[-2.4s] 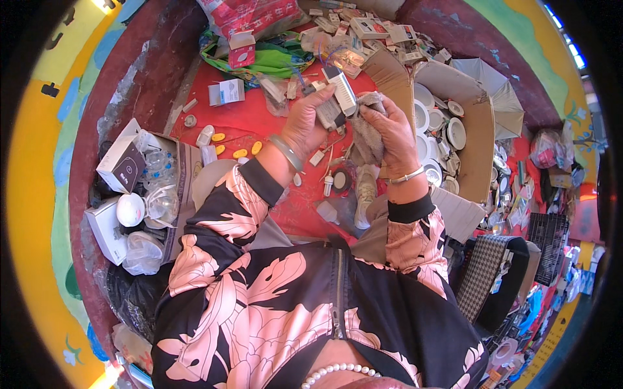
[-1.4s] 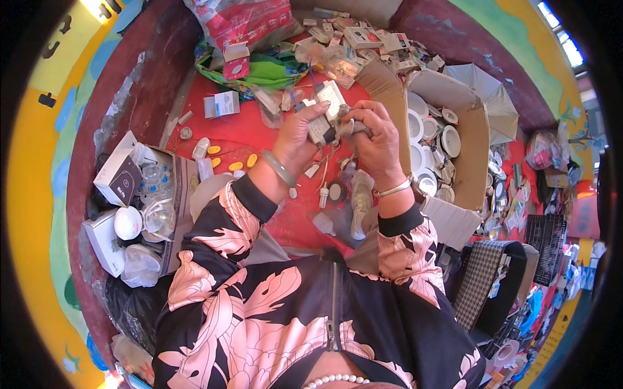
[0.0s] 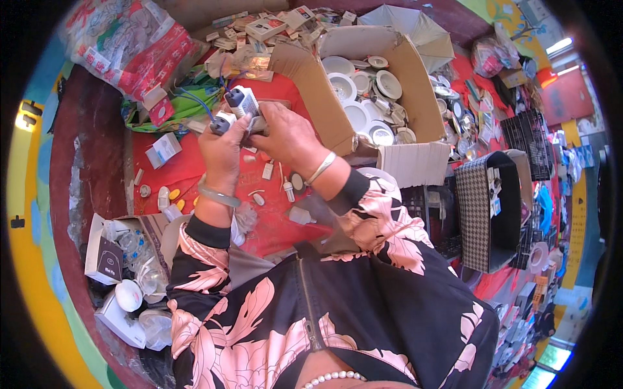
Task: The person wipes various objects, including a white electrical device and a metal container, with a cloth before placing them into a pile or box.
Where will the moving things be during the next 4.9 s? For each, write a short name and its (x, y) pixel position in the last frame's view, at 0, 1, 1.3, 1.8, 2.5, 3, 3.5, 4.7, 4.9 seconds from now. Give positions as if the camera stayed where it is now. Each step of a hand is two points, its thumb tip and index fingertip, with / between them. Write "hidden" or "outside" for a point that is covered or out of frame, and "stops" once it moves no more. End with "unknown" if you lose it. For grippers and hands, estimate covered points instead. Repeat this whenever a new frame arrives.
white electrical driver with blue wire: (224, 123) (232, 133) (235, 134) (242, 135) (249, 131) (225, 118) hidden (255, 117) (232, 114)
white electrical driver with dark end caps: (242, 101) (377, 61) (333, 67) (323, 70) hidden hidden hidden hidden hidden
gray wiping cloth: (256, 127) hidden hidden hidden (352, 67) (207, 145) (251, 108) (294, 99) (283, 88)
left hand: (241, 115)/(237, 110) (233, 116)/(237, 116) (234, 119)/(238, 121) (242, 121)/(246, 122) (215, 113)/(249, 113) (204, 117)/(240, 102) (244, 108)/(267, 101) (224, 101)/(257, 110) (194, 100)/(236, 98)
right hand: (254, 135)/(262, 108) (388, 66)/(385, 59) (341, 61)/(337, 59) (331, 66)/(332, 63) (348, 50)/(347, 50) (241, 149)/(224, 126) (260, 95)/(259, 81) (296, 72)/(284, 76) (290, 74)/(282, 68)

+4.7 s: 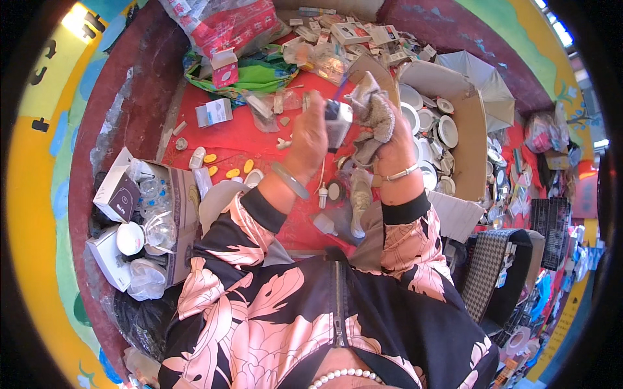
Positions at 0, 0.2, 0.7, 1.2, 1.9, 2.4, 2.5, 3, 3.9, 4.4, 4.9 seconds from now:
white electrical driver with blue wire: (336, 123) (315, 110) (328, 108) (317, 114) (318, 115) (317, 114) (311, 114) hidden hidden hidden (297, 92)
gray wiping cloth: (374, 119) (371, 106) (341, 117) (371, 131) (351, 121) (331, 130) (324, 130) (309, 117) (281, 103) (315, 110) (306, 112)
left hand: (313, 95)/(338, 115) (283, 82)/(322, 96) (315, 92)/(328, 105) (295, 84)/(323, 106) (298, 86)/(319, 110) (298, 92)/(317, 110) (292, 89)/(314, 109) (274, 82)/(310, 83) (262, 88)/(292, 83) (287, 84)/(312, 88) (283, 81)/(311, 89)
right hand: (384, 95)/(372, 93) (383, 96)/(376, 87) (348, 119)/(341, 101) (379, 120)/(364, 113) (357, 111)/(355, 101) (336, 119)/(329, 104) (330, 128)/(323, 113) (324, 109)/(324, 79) (295, 121)/(288, 97) (318, 104)/(321, 81) (321, 104)/(324, 90)

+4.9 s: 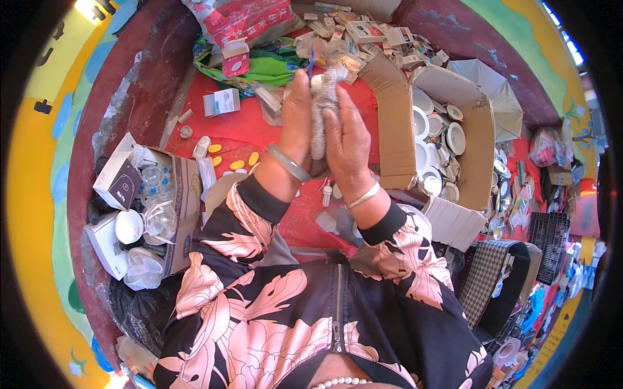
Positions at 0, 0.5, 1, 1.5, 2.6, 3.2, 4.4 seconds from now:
white electrical driver with blue wire: (316, 88) (321, 104) (332, 107) (320, 102) hidden (328, 107) (331, 115)
gray wiping cloth: (324, 109) (389, 107) (347, 116) (341, 107) (330, 110) (394, 114) (351, 131)
left hand: (303, 76)/(331, 86) (292, 77)/(318, 83) (314, 83)/(335, 89) (299, 85)/(319, 82) (312, 83)/(339, 87) (297, 82)/(327, 91) (304, 83)/(335, 94)
right hand: (341, 103)/(344, 88) (417, 88)/(395, 76) (350, 98)/(349, 93) (342, 107)/(342, 90) (330, 114)/(335, 92) (409, 94)/(399, 89) (344, 135)/(346, 109)

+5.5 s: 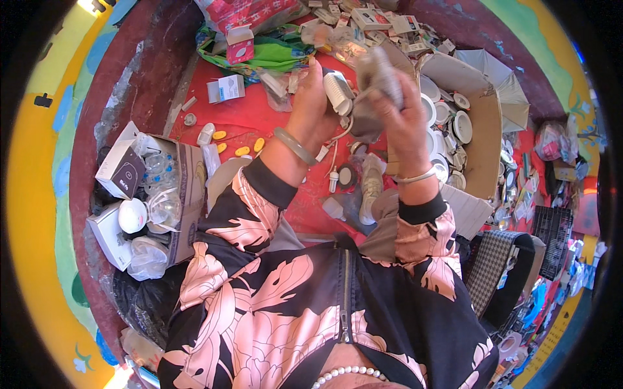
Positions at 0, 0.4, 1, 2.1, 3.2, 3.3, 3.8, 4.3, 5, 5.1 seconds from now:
white electrical driver with blue wire: (338, 92) (351, 111) (347, 106) (323, 90) (332, 81) (332, 81) (344, 87) (345, 81) (327, 76) (335, 80)
gray wiping cloth: (375, 90) (366, 94) (357, 88) (356, 104) (392, 107) (387, 109) (369, 113) (396, 98) (353, 105) (366, 91)
left hand: (311, 62)/(342, 73) (345, 69)/(369, 79) (330, 68)/(353, 76) (296, 62)/(318, 68) (313, 63)/(327, 65) (311, 62)/(326, 64) (324, 67)/(343, 68) (324, 61)/(344, 65) (304, 52)/(331, 55) (310, 54)/(336, 55)
right hand: (368, 95)/(375, 74) (362, 88)/(372, 67) (369, 83)/(364, 72) (367, 91)/(361, 81) (398, 82)/(392, 78) (391, 85)/(386, 80) (367, 97)/(369, 89) (418, 81)/(414, 64) (360, 103)/(354, 88) (364, 99)/(360, 82)

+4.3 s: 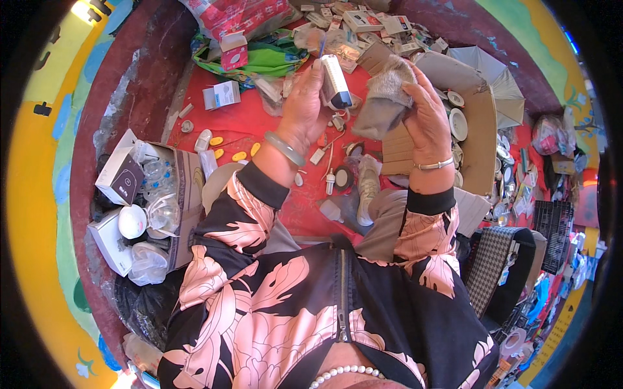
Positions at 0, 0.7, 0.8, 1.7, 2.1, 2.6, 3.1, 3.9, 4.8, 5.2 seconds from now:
white electrical driver with blue wire: (335, 83) (317, 79) (324, 83) (334, 87) (334, 97) (330, 93) (321, 84) (311, 89) (331, 104) (340, 111)
gray wiping cloth: (386, 97) (342, 106) (354, 91) (352, 92) (367, 124) (361, 79) (318, 117) (366, 118) (330, 95) (393, 86)
left hand: (313, 64)/(334, 67) (293, 56)/(320, 58) (299, 58)/(324, 58) (324, 72)/(328, 60) (317, 68)/(333, 66) (316, 67)/(340, 65) (303, 65)/(334, 67) (304, 66)/(310, 70) (327, 80)/(346, 77) (327, 80)/(347, 85)
right hand: (406, 80)/(402, 63) (348, 104)/(342, 89) (352, 100)/(347, 83) (355, 99)/(351, 79) (377, 95)/(362, 83) (373, 80)/(370, 61) (337, 127)/(321, 118) (374, 99)/(363, 89) (332, 91)/(338, 74) (412, 71)/(402, 67)

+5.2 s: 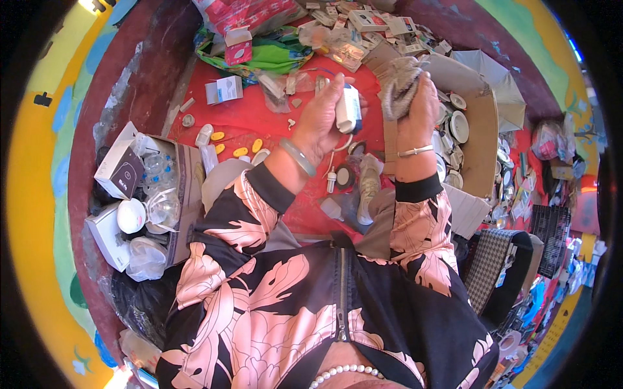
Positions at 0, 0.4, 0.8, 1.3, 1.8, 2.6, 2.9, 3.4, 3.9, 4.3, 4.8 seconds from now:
white electrical driver with blue wire: (348, 109) (320, 94) (296, 83) (318, 89) (325, 91) (333, 101) (325, 94) (312, 84) (337, 107) (361, 114) (347, 101)
gray wiping cloth: (400, 86) (312, 87) (357, 112) (346, 117) (348, 120) (353, 93) (330, 95) (389, 88) (357, 97) (408, 86) (389, 84)
left hand: (336, 78)/(355, 83) (312, 80)/(325, 79) (266, 66)/(287, 68) (298, 65)/(309, 74) (302, 65)/(318, 73) (322, 63)/(341, 66) (305, 65)/(328, 69) (296, 59)/(329, 60) (333, 67)/(358, 67) (378, 103)/(384, 83) (321, 62)/(361, 76)
right hand: (420, 72)/(409, 68) (320, 104)/(318, 89) (359, 90)/(357, 86) (339, 107)/(343, 93) (341, 106)/(345, 95) (359, 89)/(359, 66) (334, 111)/(325, 86) (414, 75)/(411, 61) (349, 90)/(355, 69) (426, 73)/(419, 66) (387, 80)/(401, 60)

